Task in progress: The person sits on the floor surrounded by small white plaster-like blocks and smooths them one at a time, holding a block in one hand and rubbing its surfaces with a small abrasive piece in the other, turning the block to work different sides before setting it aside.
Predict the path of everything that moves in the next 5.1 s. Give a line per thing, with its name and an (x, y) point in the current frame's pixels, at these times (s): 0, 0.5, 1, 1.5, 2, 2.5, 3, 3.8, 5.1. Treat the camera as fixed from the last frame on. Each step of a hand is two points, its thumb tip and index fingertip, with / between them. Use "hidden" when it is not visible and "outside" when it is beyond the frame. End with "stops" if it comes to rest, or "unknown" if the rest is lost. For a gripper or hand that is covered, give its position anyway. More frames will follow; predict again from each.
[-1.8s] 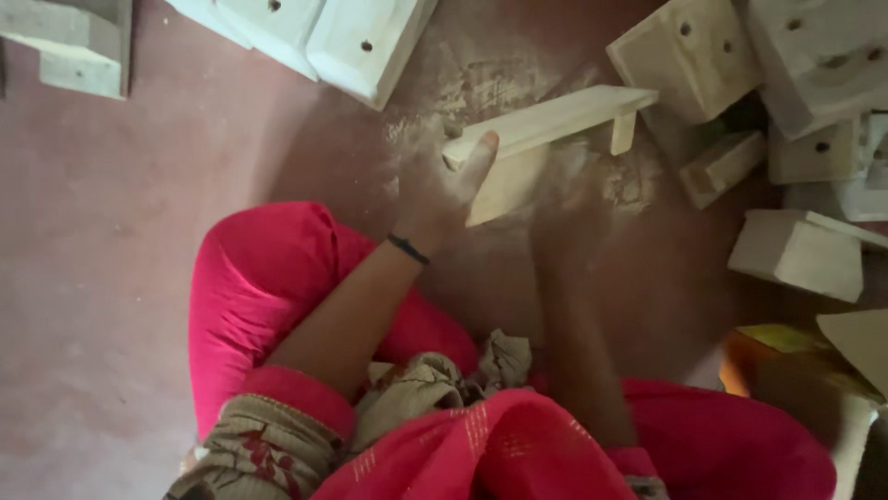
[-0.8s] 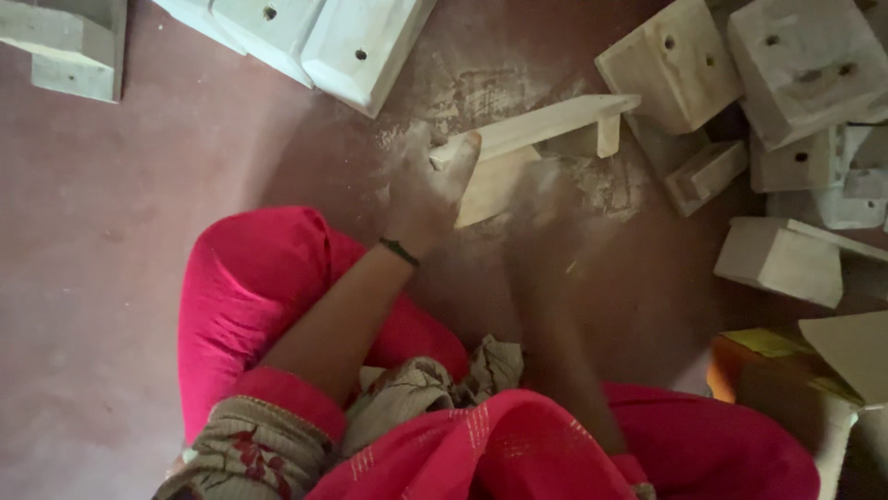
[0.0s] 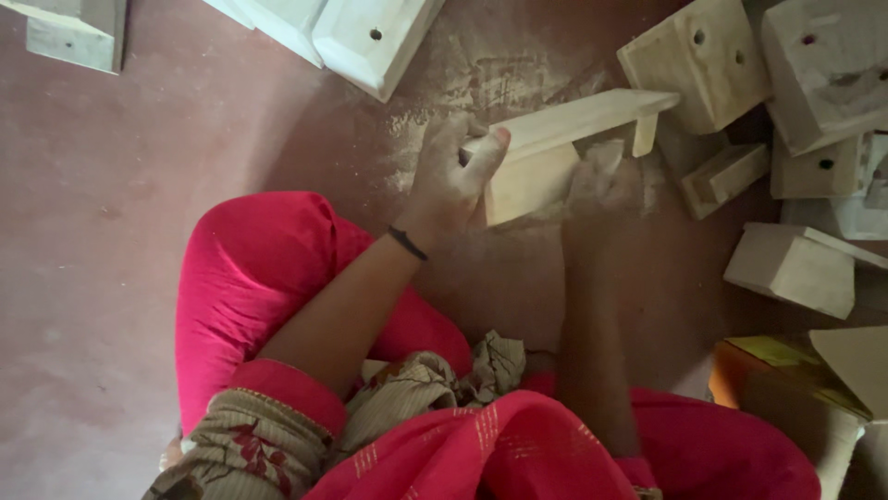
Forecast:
small grey sandpaper piece: (601, 164) (594, 162) (517, 186) (497, 187) (519, 181) (567, 170) (593, 162) (535, 174) (561, 169)
left hand: (509, 124)/(489, 133) (503, 130)/(484, 142) (505, 133)/(486, 138) (497, 118)/(479, 131) (499, 120)/(477, 133) (492, 118)/(475, 128) (494, 125)/(476, 131) (496, 115)/(477, 135) (508, 133)/(484, 128)
right hand: (581, 157)/(597, 148) (575, 157)/(584, 156) (529, 174)/(541, 165) (493, 192)/(508, 179) (518, 179)/(535, 167) (539, 164)/(560, 155) (562, 157)/(586, 148) (511, 176)/(541, 161) (529, 173)/(555, 163)

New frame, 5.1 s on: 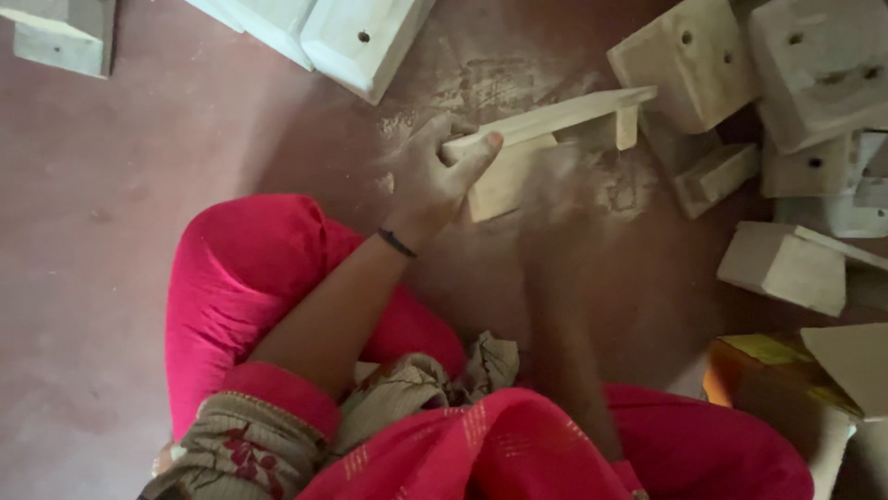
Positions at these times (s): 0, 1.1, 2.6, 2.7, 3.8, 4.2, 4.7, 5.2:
small grey sandpaper piece: (555, 169) (506, 187) (569, 172) (591, 166) (594, 164) (593, 173) (602, 163) (536, 176)
left hand: (501, 135)/(478, 130) (455, 84)/(482, 110) (485, 144)/(452, 140) (484, 138)/(451, 155) (495, 154)/(461, 133) (497, 159)/(459, 125) (487, 146)/(455, 120) (474, 113)/(444, 125)
right hand: (523, 174)/(549, 163) (515, 184)/(533, 164) (557, 170)/(579, 158) (560, 171)/(581, 159) (570, 166)/(592, 151) (565, 178)/(589, 162) (565, 172)/(584, 155) (523, 172)/(544, 155)

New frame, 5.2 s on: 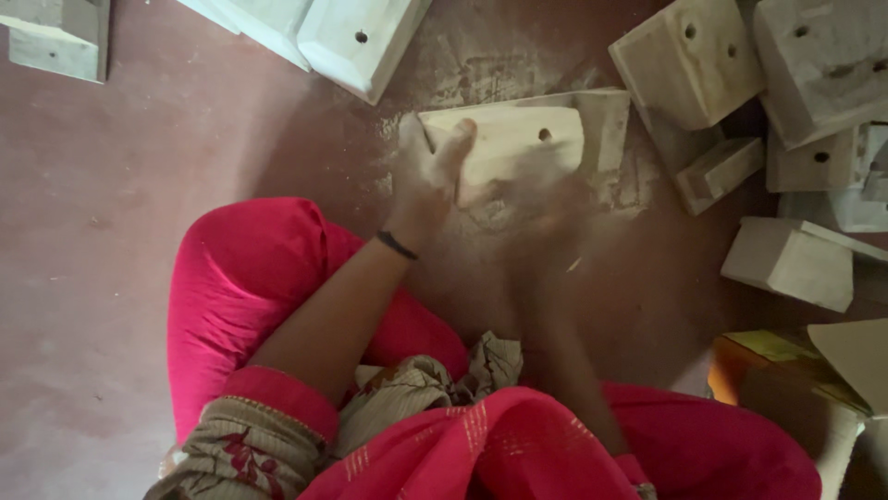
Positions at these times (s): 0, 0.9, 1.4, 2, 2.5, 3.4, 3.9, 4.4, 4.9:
pale wooden block with backplate and ledge: (520, 142) (533, 146) (529, 143) (531, 149) (540, 150) (543, 137) (549, 131) (547, 144) (544, 144)
small grey sandpaper piece: (537, 174) (526, 181) (507, 173) (579, 165) (612, 154) (517, 184) (550, 167) (611, 155) (619, 157)
left hand: (474, 111)/(444, 123) (486, 140)/(453, 131) (482, 135)/(448, 128) (490, 134)/(464, 131) (500, 129)/(470, 128) (490, 104)/(480, 130) (511, 122)/(501, 135) (507, 137)/(489, 150) (504, 131)/(484, 142)
right hand: (524, 170)/(545, 152) (529, 178)/(551, 163) (501, 189)/(524, 171) (563, 163)/(584, 149) (578, 155)/(592, 139) (509, 197)/(532, 167) (564, 160)/(591, 138) (563, 167)/(585, 149) (585, 159)/(611, 140)

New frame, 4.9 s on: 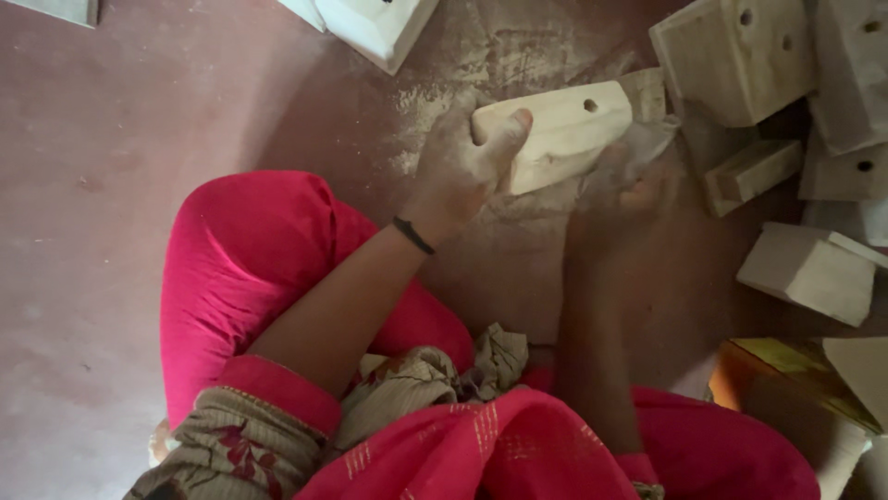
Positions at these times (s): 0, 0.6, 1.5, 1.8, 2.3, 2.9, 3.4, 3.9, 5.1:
small grey sandpaper piece: (641, 149) (533, 166) (542, 158) (611, 147) (551, 159) (601, 146) (637, 142) (622, 138) (654, 136)
left hand: (524, 112)/(500, 123) (513, 104)/(500, 118) (505, 102)/(493, 121) (509, 105)/(493, 125) (501, 109)/(486, 125) (510, 108)/(491, 127) (488, 91)/(490, 136) (489, 86)/(485, 124) (500, 100)/(497, 138)
right hand: (606, 148)/(633, 130) (547, 159)/(570, 139) (547, 137)/(574, 120) (586, 130)/(603, 129) (547, 152)/(571, 137) (573, 148)/(587, 139) (604, 141)/(617, 133) (581, 134)/(597, 120) (611, 135)/(637, 116)

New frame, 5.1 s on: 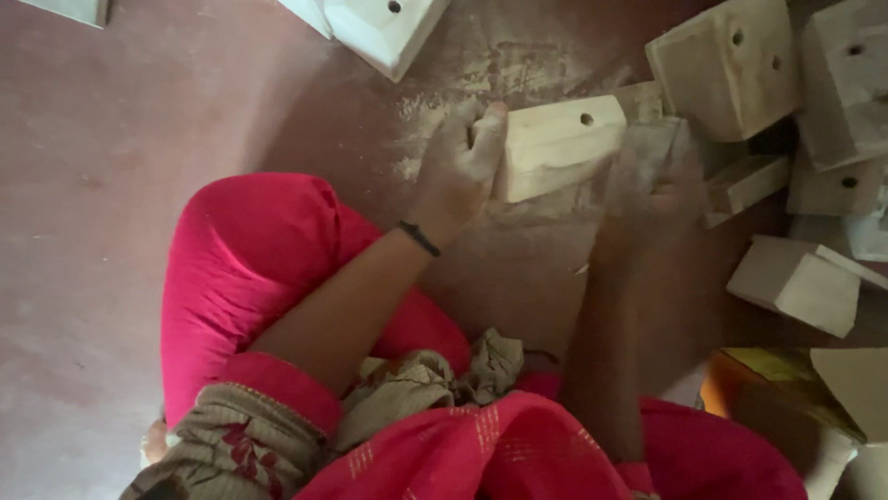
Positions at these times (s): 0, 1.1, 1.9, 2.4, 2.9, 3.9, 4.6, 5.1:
pale wooden block with backplate and ledge: (566, 142) (562, 135) (565, 124) (551, 122) (546, 115) (552, 116) (547, 108) (563, 108)
small grey sandpaper piece: (649, 149) (534, 166) (578, 166) (614, 158) (553, 158) (563, 166) (503, 196) (594, 165)
left hand: (500, 110)/(496, 147) (487, 100)/(487, 137) (539, 149)/(504, 107) (515, 126)/(481, 89) (502, 82)/(498, 67) (502, 66)/(507, 85) (505, 94)/(475, 80) (552, 131)/(517, 79)
right hand: (608, 147)/(633, 129) (543, 165)/(579, 135) (570, 144)/(631, 118) (587, 142)/(646, 119) (538, 151)/(580, 115) (542, 152)/(571, 137) (496, 174)/(522, 163) (596, 149)/(623, 139)

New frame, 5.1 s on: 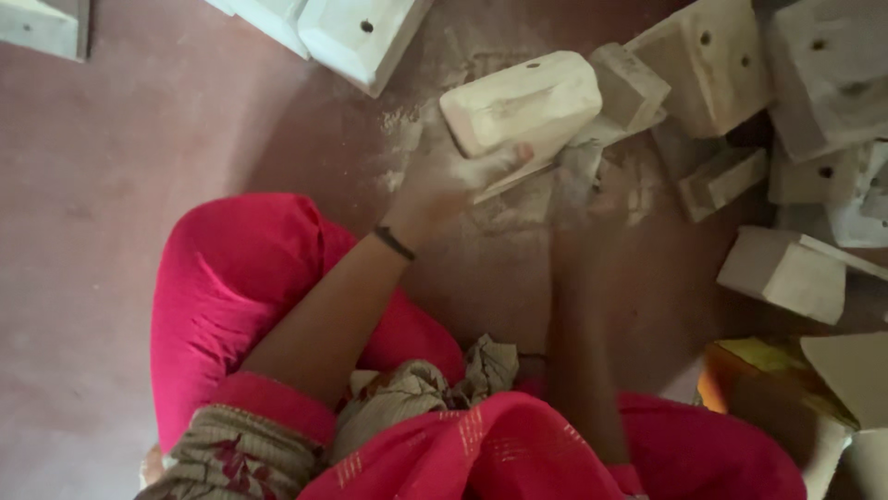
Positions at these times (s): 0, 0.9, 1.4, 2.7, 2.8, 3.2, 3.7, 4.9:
pale wooden block with backplate and ledge: (544, 114) (505, 147) (517, 142) (503, 171) (509, 176) (527, 168) (535, 164) (572, 158)
small grey sandpaper piece: (580, 167) (700, 173) (632, 158) (538, 163) (525, 167) (508, 167) (500, 170) (657, 166)
left hand: (534, 137)/(497, 88) (450, 91)/(430, 91) (500, 159)/(455, 47) (476, 150)/(452, 112) (475, 152)/(447, 113) (477, 117)/(453, 106) (460, 101)/(458, 101) (552, 218)/(533, 90)
right hand: (581, 151)/(607, 140) (684, 173)/(706, 155) (612, 142)/(655, 122) (537, 156)/(582, 132) (521, 160)/(565, 132) (496, 162)/(539, 134) (500, 177)/(541, 144) (648, 136)/(646, 134)

